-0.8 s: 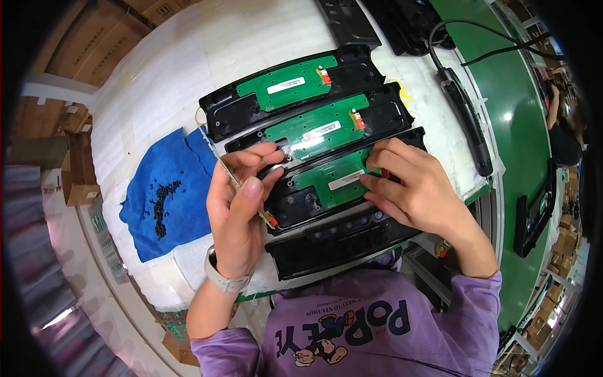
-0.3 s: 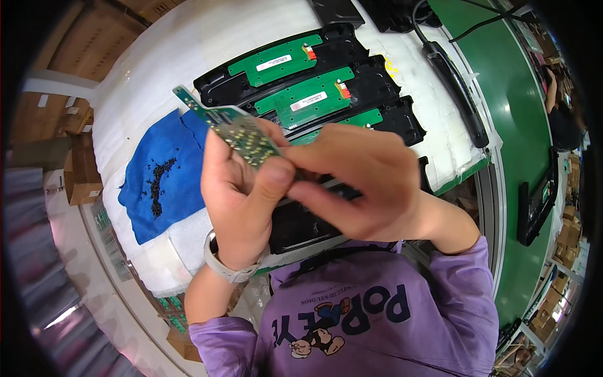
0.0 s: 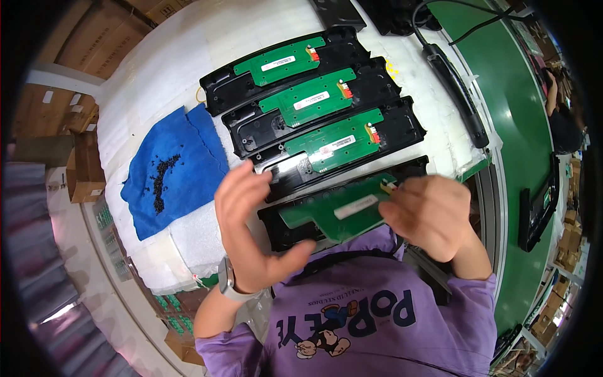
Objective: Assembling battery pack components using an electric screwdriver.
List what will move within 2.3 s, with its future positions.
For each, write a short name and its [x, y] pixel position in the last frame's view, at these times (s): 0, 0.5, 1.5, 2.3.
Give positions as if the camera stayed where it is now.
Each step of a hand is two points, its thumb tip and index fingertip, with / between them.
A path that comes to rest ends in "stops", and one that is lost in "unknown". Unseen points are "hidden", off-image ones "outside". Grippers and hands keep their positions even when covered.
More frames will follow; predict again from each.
green circuit board: [344, 207] [345, 195] stops
left hand: [314, 236]/[265, 185] [320, 237]/[307, 200] [155, 232]/[145, 221] [143, 221]/[136, 211]
right hand: [387, 209]/[395, 201] [378, 212]/[373, 203] [393, 195]/[393, 184] [378, 190]/[377, 179]

